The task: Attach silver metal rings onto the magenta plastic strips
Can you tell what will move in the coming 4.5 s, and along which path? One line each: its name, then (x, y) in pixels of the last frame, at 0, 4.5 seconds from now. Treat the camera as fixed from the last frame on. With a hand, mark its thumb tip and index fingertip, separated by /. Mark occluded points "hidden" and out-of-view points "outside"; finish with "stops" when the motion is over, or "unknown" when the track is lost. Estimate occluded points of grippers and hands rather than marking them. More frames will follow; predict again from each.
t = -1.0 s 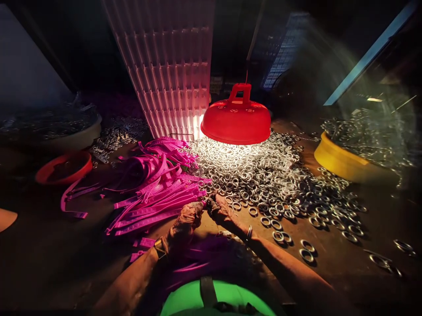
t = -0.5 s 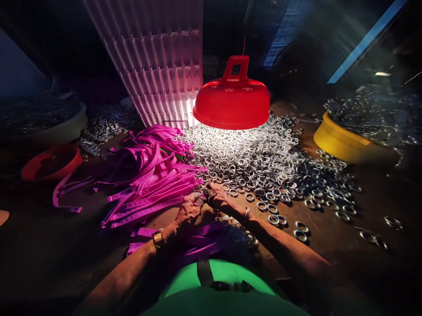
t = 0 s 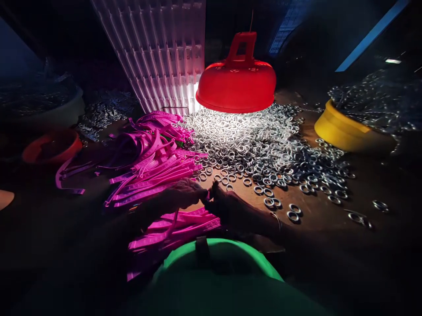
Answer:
left hand: (209, 191)/(202, 199) (203, 188)/(207, 188)
right hand: (207, 208)/(207, 202) (203, 183)/(206, 185)

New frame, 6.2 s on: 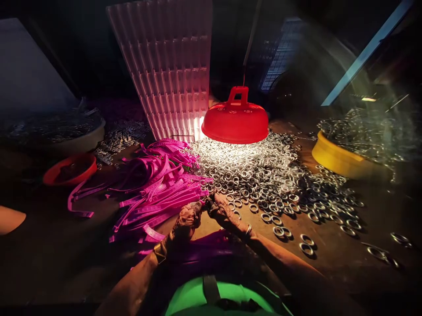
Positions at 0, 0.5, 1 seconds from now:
magenta plastic strip: hidden (155, 232) (150, 239)

